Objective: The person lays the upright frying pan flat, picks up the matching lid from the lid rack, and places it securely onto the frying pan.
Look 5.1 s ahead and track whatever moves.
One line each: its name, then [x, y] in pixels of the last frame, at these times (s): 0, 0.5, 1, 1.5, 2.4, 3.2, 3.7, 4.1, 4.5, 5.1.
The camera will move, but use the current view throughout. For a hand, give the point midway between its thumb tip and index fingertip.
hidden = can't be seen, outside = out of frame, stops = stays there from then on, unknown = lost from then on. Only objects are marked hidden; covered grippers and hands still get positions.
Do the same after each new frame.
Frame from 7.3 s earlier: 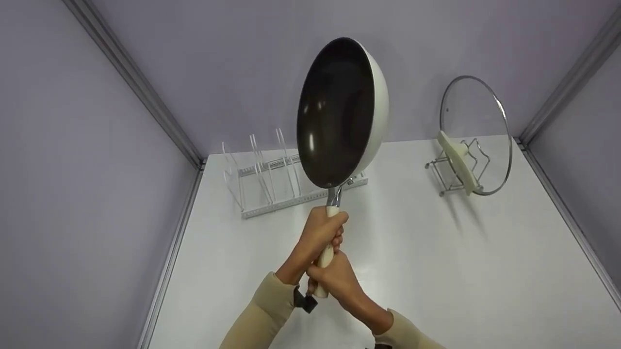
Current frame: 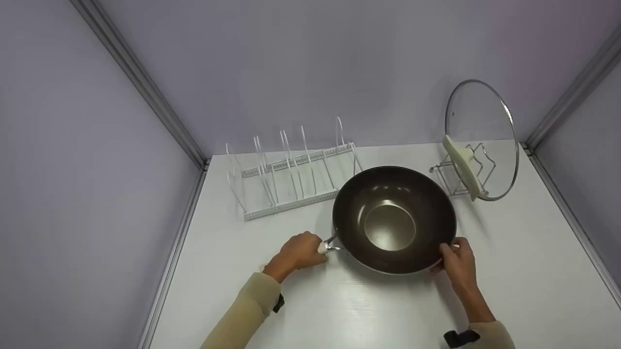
right hand: [443, 240] [443, 241] [443, 242] [442, 242] [456, 211] [462, 169] [465, 161] [463, 163] [461, 166] [463, 168]

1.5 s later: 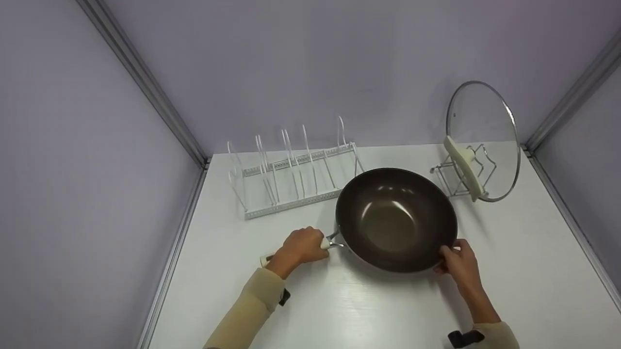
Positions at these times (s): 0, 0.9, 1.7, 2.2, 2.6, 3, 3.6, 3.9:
right hand: [442, 243] [457, 212] [464, 170] [467, 162] [465, 164] [463, 167] stops

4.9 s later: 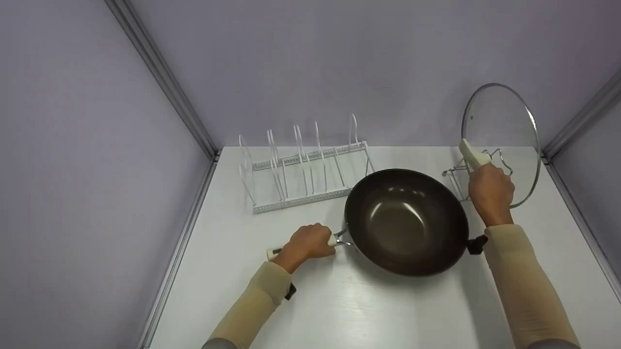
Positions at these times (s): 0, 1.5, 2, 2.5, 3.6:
glass lid with cream handle: [500, 145] [510, 138] [514, 134] [521, 129] [533, 122]
right hand: [479, 174] [488, 168] [491, 165] [498, 163] [505, 160]

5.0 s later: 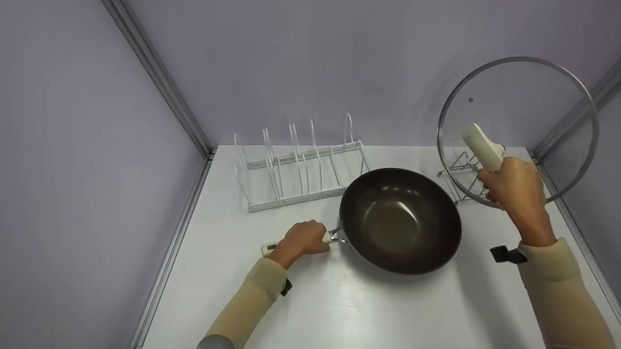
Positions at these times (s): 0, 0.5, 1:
glass lid with cream handle: [517, 132] [502, 146] [482, 158]
right hand: [485, 173] [478, 182] [468, 188]

